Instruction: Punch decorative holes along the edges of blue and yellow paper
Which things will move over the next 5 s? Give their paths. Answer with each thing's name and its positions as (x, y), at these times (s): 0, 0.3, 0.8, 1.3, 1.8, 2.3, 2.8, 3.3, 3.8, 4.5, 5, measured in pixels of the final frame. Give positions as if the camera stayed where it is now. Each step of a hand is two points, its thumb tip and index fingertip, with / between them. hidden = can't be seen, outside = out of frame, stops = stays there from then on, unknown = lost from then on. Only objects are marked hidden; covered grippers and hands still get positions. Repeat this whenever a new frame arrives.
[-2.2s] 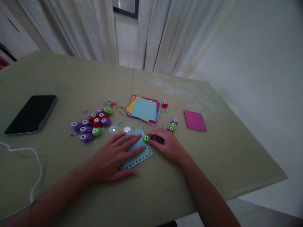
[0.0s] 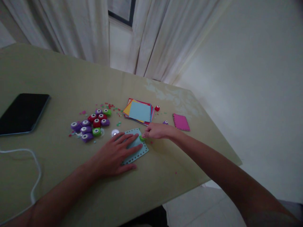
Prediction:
light blue paper with punched border: (134, 147) (134, 147) (134, 147) (134, 147) (133, 154) (129, 146) stops
green craft punch: (143, 138) (142, 138) (143, 138) (147, 131) (159, 129) stops
purple craft punch: (105, 122) (105, 122) (105, 122) (105, 122) (104, 124) (143, 128) (143, 136) (142, 136) (141, 137) stops
left hand: (135, 166)/(142, 147) (136, 166)/(142, 148) (135, 165)/(143, 147) (135, 166)/(143, 148) (133, 165)/(139, 150) (132, 152)/(137, 137) (132, 149)/(135, 134) stops
right hand: (141, 137)/(151, 138) (141, 137)/(150, 140) (142, 138)/(143, 136) (144, 133)/(142, 129) (104, 126)/(103, 122) (141, 131)/(140, 126) (143, 139)/(140, 134) (143, 139)/(141, 134) (142, 141)/(139, 135) (140, 138)/(138, 134) (140, 138)/(138, 134)

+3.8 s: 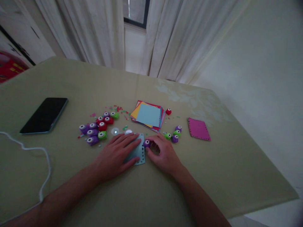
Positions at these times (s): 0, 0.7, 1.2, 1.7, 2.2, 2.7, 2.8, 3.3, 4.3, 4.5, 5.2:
light blue paper with punched border: (134, 150) (135, 151) (135, 151) (135, 151) (135, 151) (136, 151) (135, 151) (135, 151) (134, 157) (135, 158) (132, 151)
purple craft punch: (147, 144) (144, 143) (145, 143) (145, 143) (145, 143) (145, 143) (145, 143) (153, 140) (164, 134) stops
green craft punch: (102, 135) (102, 135) (102, 135) (102, 135) (102, 135) (102, 135) (102, 135) (102, 135) (103, 138) (110, 131) (149, 141)
right hand: (148, 148)/(144, 142) (147, 146)/(144, 140) (146, 145)/(144, 140) (147, 145)/(145, 140) (150, 122)/(157, 142) (150, 125)/(155, 142) (145, 137)/(148, 141) (152, 139)/(152, 139) (100, 140)/(101, 132) (110, 136)/(108, 128) (147, 144)/(146, 138)

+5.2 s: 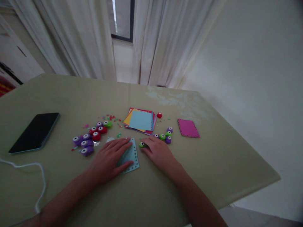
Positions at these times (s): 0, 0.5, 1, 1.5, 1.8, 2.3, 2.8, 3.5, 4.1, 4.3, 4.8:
light blue paper with punched border: (127, 156) (127, 156) (127, 156) (128, 157) (128, 157) (128, 157) (128, 157) (129, 157) (128, 157) (128, 157) (129, 165)
green craft punch: (143, 145) (141, 142) (138, 145) (136, 144) (136, 144) (136, 144) (135, 145) (135, 145) (150, 141) (154, 140) (154, 138)
right hand: (141, 148)/(140, 142) (139, 147)/(140, 142) (137, 148)/(137, 142) (137, 147)/(135, 141) (137, 147)/(134, 141) (137, 147)/(135, 141) (143, 125)/(151, 141) unknown

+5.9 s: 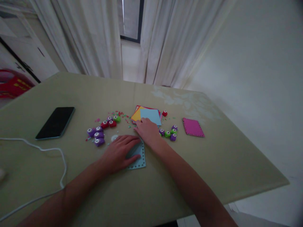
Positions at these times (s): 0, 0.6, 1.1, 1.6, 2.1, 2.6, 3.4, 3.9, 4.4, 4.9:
light blue paper with punched border: (135, 154) (130, 157) (130, 158) (129, 159) (129, 160) (129, 160) (134, 159) (138, 158) (137, 168) (137, 168)
red craft punch: (129, 135) (149, 143) (150, 144) (150, 143) (148, 145) (148, 147) (150, 140) (153, 136) stops
left hand: (139, 154)/(141, 141) (138, 152)/(139, 138) (138, 153)/(139, 140) (137, 153)/(138, 142) (137, 154)/(139, 141) (137, 154)/(139, 142) (141, 151)/(140, 139) (137, 144)/(138, 144) (140, 143)/(137, 149) (139, 143)/(137, 150)
right hand: (135, 128)/(137, 125) (144, 145)/(145, 141) (147, 146)/(144, 140) (149, 146)/(147, 142) (149, 147)/(147, 142) (150, 149)/(146, 145) (148, 145)/(149, 140) (151, 140)/(151, 136) stops

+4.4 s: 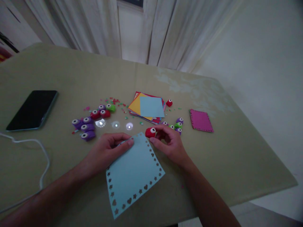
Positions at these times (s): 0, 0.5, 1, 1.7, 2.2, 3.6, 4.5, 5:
light blue paper with punched border: (133, 171) (133, 172) (132, 172) (132, 172) (132, 172) (130, 170) (130, 161) (130, 159)
red craft punch: (151, 132) (151, 133) (151, 134) (150, 135) (151, 134) (147, 143) (145, 137) (144, 139)
left hand: (137, 142)/(134, 146) (136, 141)/(133, 147) (135, 140)/(132, 148) (136, 141)/(133, 148) (136, 142)/(134, 148) (135, 141)/(134, 145) (136, 153)/(136, 141) (136, 153)/(137, 141)
right hand: (149, 139)/(150, 131) (149, 139)/(149, 130) (149, 140)/(149, 131) (148, 141)/(148, 132) (149, 141)/(149, 132) (146, 149)/(145, 139) (145, 140)/(145, 136) (145, 141)/(145, 137)

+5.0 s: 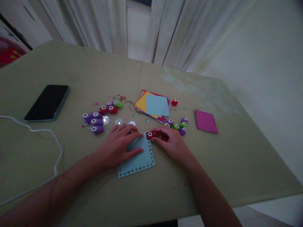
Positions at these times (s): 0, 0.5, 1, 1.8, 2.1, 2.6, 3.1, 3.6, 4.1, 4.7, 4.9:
light blue paper with punched border: (135, 154) (135, 154) (135, 155) (136, 154) (137, 154) (135, 154) (136, 154) (134, 154) (139, 162) (143, 168) (143, 167)
red craft punch: (150, 136) (149, 136) (149, 135) (149, 136) (149, 136) (153, 135) (155, 133) (158, 129) stops
left hand: (141, 149)/(142, 138) (141, 148)/(143, 137) (142, 148)/(143, 137) (143, 148)/(143, 137) (142, 148)/(143, 137) (142, 147)/(143, 136) (142, 148)/(143, 136) (140, 146)/(141, 133) (144, 143)/(142, 142) (146, 152)/(142, 153) (146, 153)/(142, 155)
right hand: (150, 138)/(150, 134) (149, 138)/(149, 134) (149, 138)/(149, 134) (153, 115)/(161, 136) (154, 116)/(161, 135) (153, 134)/(154, 135) (156, 133)/(155, 134) (160, 129)/(156, 129) (147, 141)/(148, 142) (148, 144)/(149, 144) (147, 146)/(149, 144)

